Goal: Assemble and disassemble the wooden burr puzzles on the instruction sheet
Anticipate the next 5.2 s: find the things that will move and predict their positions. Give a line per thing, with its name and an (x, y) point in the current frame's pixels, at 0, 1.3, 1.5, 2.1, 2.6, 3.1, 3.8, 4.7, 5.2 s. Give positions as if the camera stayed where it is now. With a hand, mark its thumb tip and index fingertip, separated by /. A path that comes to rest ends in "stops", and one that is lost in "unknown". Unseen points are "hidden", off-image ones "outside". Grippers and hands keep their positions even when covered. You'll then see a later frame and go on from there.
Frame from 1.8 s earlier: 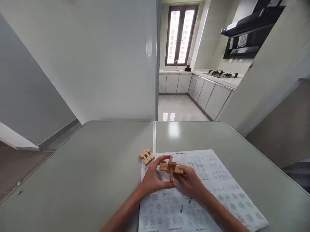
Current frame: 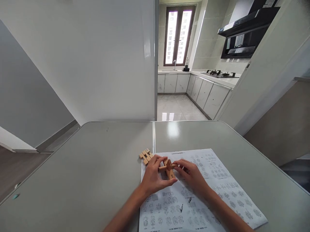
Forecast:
brown slotted wooden puzzle piece: (170, 169) (171, 175) (170, 169) (171, 170) (172, 169) (172, 162) (180, 154) (173, 165) (180, 171)
brown notched wooden puzzle piece: (167, 168) (175, 171) (175, 169) (170, 167) (170, 167) (168, 162) (175, 151) (171, 165) (174, 168)
brown notched wooden puzzle piece: hidden (167, 173) (170, 172) (165, 172) (166, 172) (170, 169) (164, 159) hidden hidden
left hand: (176, 182)/(170, 159) (175, 182)/(174, 160) (173, 180)/(174, 159) (179, 187)/(172, 158) (180, 189)/(172, 158) (177, 179)/(176, 170) (164, 164)/(165, 157) (165, 160)/(166, 161) (167, 163)/(167, 162)
right hand: (176, 166)/(172, 167) (175, 173)/(180, 176) (178, 167)/(180, 175) (177, 165)/(176, 169) (177, 166)/(175, 169) (178, 162)/(176, 166) (186, 154)/(183, 157) (180, 162)/(175, 164) (182, 168)/(174, 168)

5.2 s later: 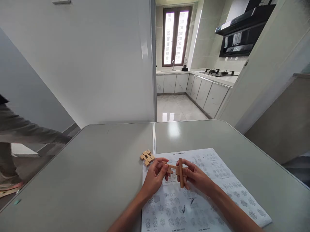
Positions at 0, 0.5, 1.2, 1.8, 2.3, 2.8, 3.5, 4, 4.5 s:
brown slotted wooden puzzle piece: (181, 173) (182, 176) (183, 173) (185, 173) (185, 171) (183, 176) (186, 164) (183, 166) (179, 170)
brown notched wooden puzzle piece: (175, 169) (176, 171) (176, 169) (176, 169) (175, 169) (174, 174) (162, 161) stops
left hand: (168, 165)/(169, 163) (169, 166)/(170, 168) (168, 163)/(170, 167) (166, 162)/(168, 166) (171, 167)/(171, 170) (175, 173)/(173, 179) (160, 162)/(160, 164) (160, 163)/(161, 164) (160, 162)/(160, 161)
right hand: (184, 169)/(175, 169) (190, 174)/(175, 169) (185, 170)/(178, 167) (186, 169)/(180, 167) (184, 166)/(178, 165) (183, 174)/(174, 170) (187, 161)/(182, 161) (184, 161)/(181, 164) (179, 166)/(175, 159)

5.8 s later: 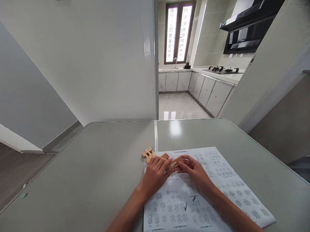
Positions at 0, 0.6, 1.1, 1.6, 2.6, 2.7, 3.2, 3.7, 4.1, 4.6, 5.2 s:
brown slotted wooden puzzle piece: (174, 165) (172, 162) (163, 158) stops
left hand: (175, 170)/(174, 160) (169, 166)/(169, 159) (163, 160)/(161, 157) (163, 161)/(160, 156) (172, 174)/(177, 174) (175, 179)/(181, 180) stops
right hand: (180, 162)/(178, 159) (178, 164)/(176, 158) (179, 163)/(174, 156) (179, 163)/(174, 158) (178, 165)/(175, 164) (178, 166)/(175, 166) (177, 167)/(176, 168) stops

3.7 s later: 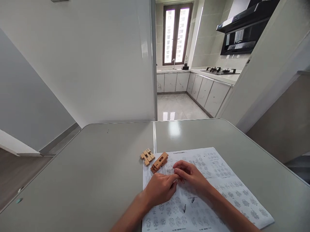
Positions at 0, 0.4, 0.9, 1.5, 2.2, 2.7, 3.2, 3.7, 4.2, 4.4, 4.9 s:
pale notched wooden puzzle block: (145, 159) (145, 159) (145, 159) (145, 159) (145, 159) (145, 159) (144, 158) (143, 158) (141, 157) (143, 158) (177, 201)
pale notched wooden puzzle block: (151, 154) (151, 154) (151, 154) (151, 154) (151, 154) (151, 154) (150, 153) (150, 153) (148, 153) (153, 153) (193, 197)
pale notched wooden puzzle block: (148, 156) (148, 156) (148, 156) (148, 156) (148, 156) (148, 156) (147, 155) (146, 156) (145, 155) (148, 155) (188, 199)
left hand: (174, 183)/(180, 182) (174, 182)/(180, 182) (174, 182)/(179, 182) (174, 183)/(180, 182) (174, 182)/(180, 182) (161, 167)/(164, 167) (151, 156)/(146, 150) (150, 157)/(144, 148) (149, 155)/(141, 148) (153, 157)/(143, 148) (181, 206)/(182, 183)
right hand: (175, 169)/(174, 171) (175, 169)/(174, 170) (174, 169)/(173, 170) (174, 169)/(173, 171) (175, 169)/(173, 170) (175, 169)/(173, 170) (174, 168)/(173, 170) (174, 168)/(173, 170) (174, 165)/(173, 169) (176, 166)/(175, 170) (193, 192)/(188, 191)

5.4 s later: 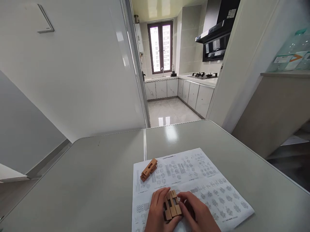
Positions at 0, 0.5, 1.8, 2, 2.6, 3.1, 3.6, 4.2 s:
pale notched wooden puzzle block: (167, 209) (163, 206) (150, 204) (151, 200) (153, 194) (163, 194) (170, 199) (169, 198)
pale notched wooden puzzle block: (176, 202) (176, 203) (177, 202) (178, 201) (179, 203) (172, 210) stops
left hand: (175, 216)/(171, 189) (168, 219)/(161, 191) (148, 194)/(155, 197) (149, 193)/(156, 191) (155, 199)/(155, 185) (167, 206)/(167, 190) (173, 214)/(173, 194) (173, 214)/(167, 189)
right hand: (180, 202)/(177, 201) (180, 203)/(177, 201) (177, 214)/(177, 210) (178, 211)/(178, 208) (188, 211)/(181, 208) (181, 205)/(174, 214) (179, 203)/(174, 202) (178, 207)/(170, 204)

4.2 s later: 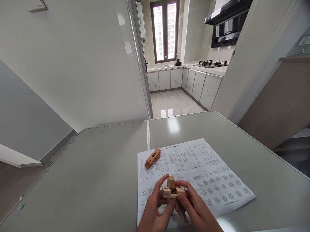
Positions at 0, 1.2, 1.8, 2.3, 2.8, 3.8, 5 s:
pale notched wooden puzzle block: (171, 183) (175, 197) (174, 199) (166, 194) (161, 190) (173, 189) (172, 197)
pale notched wooden puzzle block: (173, 193) (174, 193) (172, 192) (164, 186) (158, 183) (171, 186) (168, 197)
pale notched wooden puzzle block: (172, 186) (172, 186) (172, 186) (174, 186) (176, 186) (178, 190) (173, 200)
left hand: (176, 197)/(170, 176) (181, 214)/(173, 185) (183, 217)/(171, 183) (173, 204)/(162, 181) (168, 198)/(155, 178) (180, 200)/(173, 178) (181, 220)/(173, 185)
right hand: (180, 192)/(172, 188) (180, 190)/(179, 201) (181, 186)/(178, 197) (178, 196)/(176, 188) (179, 196)/(178, 191) (186, 191)/(178, 180) (182, 194)/(179, 206)

